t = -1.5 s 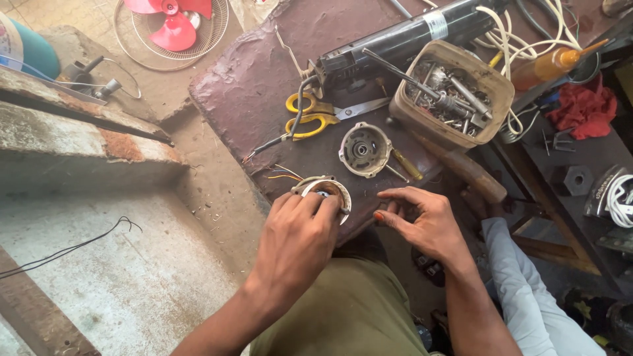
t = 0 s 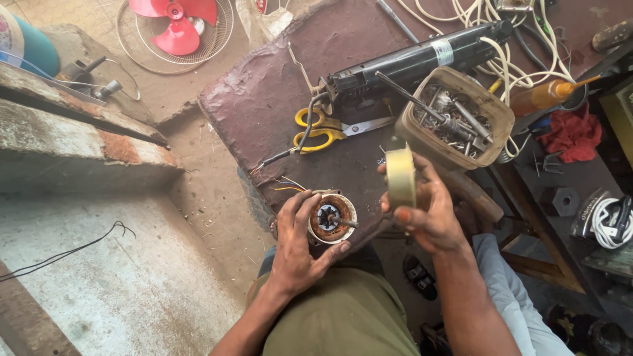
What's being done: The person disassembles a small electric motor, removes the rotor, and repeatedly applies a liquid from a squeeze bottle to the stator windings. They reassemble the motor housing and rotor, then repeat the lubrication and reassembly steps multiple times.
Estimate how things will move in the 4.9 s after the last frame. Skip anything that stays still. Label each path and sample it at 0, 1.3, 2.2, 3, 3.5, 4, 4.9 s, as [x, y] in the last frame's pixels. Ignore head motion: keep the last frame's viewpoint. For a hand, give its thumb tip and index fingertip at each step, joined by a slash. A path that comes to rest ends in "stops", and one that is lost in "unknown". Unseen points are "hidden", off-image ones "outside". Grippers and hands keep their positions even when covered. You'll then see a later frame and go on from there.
electric motor body with copper windings and rotor shaft: [331, 218] [334, 224] [331, 224] [324, 219] [325, 220] [321, 229] [330, 233]
brass-coloured motor end cover: [401, 180] [440, 258] [411, 229] [351, 238] [348, 239] [356, 247] [347, 250]
left hand: [346, 245]/[315, 195] [348, 252]/[320, 202] [346, 252]/[317, 202] [340, 249]/[316, 200] [336, 252]/[318, 202] [381, 257]/[372, 209] [374, 273]/[353, 208]
right hand: [405, 217]/[403, 155] [510, 271]/[418, 218] [411, 258]/[411, 190] [330, 271]/[364, 195] [330, 274]/[358, 197] [347, 274]/[363, 214] [350, 278]/[362, 219]

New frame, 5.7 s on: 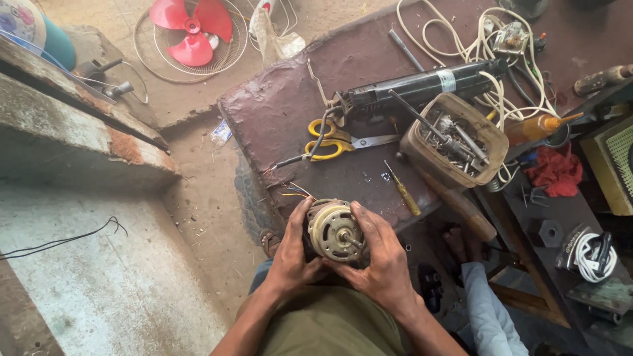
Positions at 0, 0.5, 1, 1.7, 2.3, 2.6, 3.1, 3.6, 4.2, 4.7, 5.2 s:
left hand: [324, 258]/[308, 200] [323, 248]/[313, 198] [325, 249]/[313, 204] [317, 249]/[312, 202] [317, 245]/[311, 200] [319, 242]/[307, 197] [324, 239]/[308, 195] [322, 233]/[301, 199] [321, 229]/[305, 211] [322, 235]/[302, 214] [341, 246]/[309, 216]
right hand: [327, 262]/[356, 204] [328, 257]/[349, 195] [326, 255]/[342, 203] [328, 255]/[335, 203] [333, 254]/[332, 203] [318, 247]/[340, 199] [315, 246]/[336, 194] [353, 224]/[352, 198] [344, 226]/[343, 209] [345, 232]/[341, 214] [358, 230]/[345, 219]

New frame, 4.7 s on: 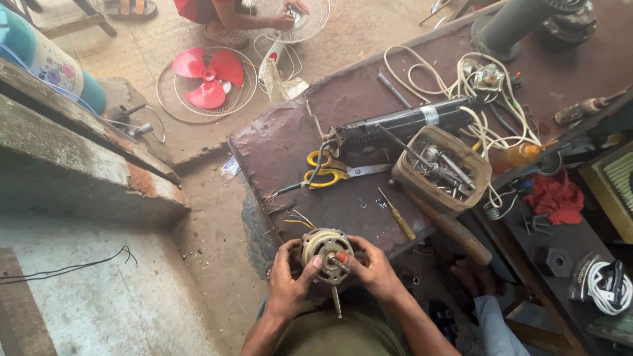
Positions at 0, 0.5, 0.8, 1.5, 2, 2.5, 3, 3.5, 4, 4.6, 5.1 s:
electric motor body with copper windings and rotor shaft: [321, 247] [324, 248] [323, 246] [338, 235] [327, 230] [326, 225] [330, 228] [328, 228] [326, 227] [328, 229] [327, 224]
brass-coloured motor end cover: [329, 257] [334, 256] [333, 254] [342, 263] [338, 246] [343, 238] [345, 241] [343, 244] [342, 244] [344, 245] [342, 240]
left hand: [318, 260]/[301, 241] [337, 270]/[307, 242] [347, 272]/[307, 239] [359, 289]/[309, 203] [351, 256]/[310, 196] [337, 248]/[328, 200] [330, 250]/[329, 204] [344, 248]/[327, 205] [336, 250]/[327, 206] [333, 252]/[331, 207] [337, 247]/[328, 203]
right hand: [340, 256]/[339, 241] [352, 254]/[342, 245] [353, 258]/[342, 249] [362, 278]/[349, 216] [376, 259]/[355, 251] [363, 273]/[366, 270] [369, 275]/[367, 281] [365, 279]/[366, 278] [365, 276]/[364, 283] [361, 275]/[362, 279] [363, 271]/[363, 276]

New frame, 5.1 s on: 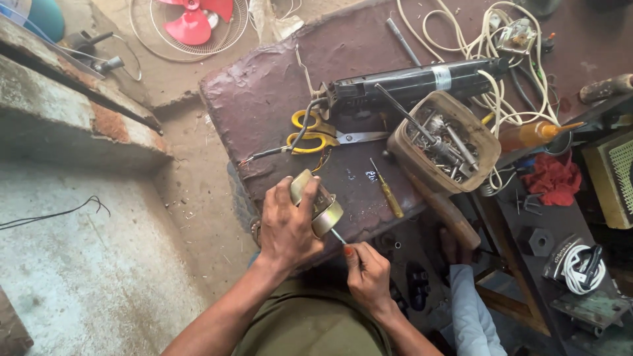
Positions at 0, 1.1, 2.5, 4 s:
right hand: [347, 250]/[347, 253] [344, 248]/[342, 265] [351, 247]/[353, 244] [356, 246]/[347, 259]

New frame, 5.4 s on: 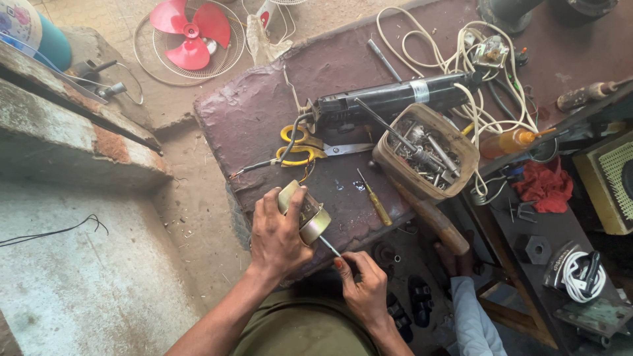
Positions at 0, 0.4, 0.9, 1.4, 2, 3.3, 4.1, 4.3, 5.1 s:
electric motor body with copper windings and rotor shaft: [301, 207] [300, 202] [297, 202] [297, 203] [296, 204] [297, 202] [298, 203] [297, 203] [285, 198]
brass-coloured motor end cover: [315, 225] [315, 220] [314, 221] [313, 222] [312, 221] [310, 221] [308, 222] [308, 222] [301, 205]
left hand: [310, 231]/[301, 187] [317, 227]/[302, 183] [307, 225]/[302, 181] [305, 225]/[300, 181] [306, 225]/[298, 182] [304, 225]/[297, 180] [305, 224]/[294, 182] [308, 227]/[294, 183] [312, 223]/[274, 177]
right hand: [335, 261]/[340, 257] [335, 255]/[342, 251] [346, 245]/[336, 266] [340, 253]/[336, 267] [339, 253]/[336, 269] [327, 232]/[327, 251] [327, 224]/[325, 245] [327, 226]/[330, 248] [338, 246]/[342, 207]

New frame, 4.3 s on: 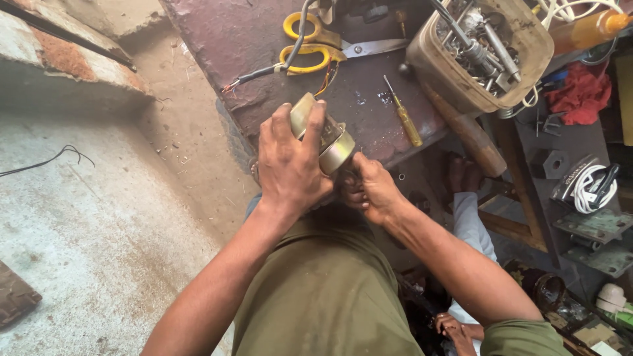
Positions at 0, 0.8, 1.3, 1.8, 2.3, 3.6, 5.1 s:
electric motor body with copper windings and rotor shaft: [318, 129] [306, 122] [331, 148] [331, 155] [326, 153] [333, 142] [258, 193]
brass-coloured motor end cover: [336, 151] [327, 131] [355, 151] [355, 159] [350, 158] [400, 107] [368, 99]
left hand: [334, 157]/[320, 103] [340, 153]/[291, 95] [334, 195]/[321, 113] [333, 187]/[329, 121] [326, 185]/[326, 117] [330, 171]/[304, 112] [195, 170]/[210, 173]
right hand: [351, 155]/[355, 179] [372, 179]/[373, 132] [339, 184]/[356, 110] [345, 187]/[356, 122] [334, 189]/[358, 118] [413, 120]/[408, 108] [502, 67]/[491, 57]

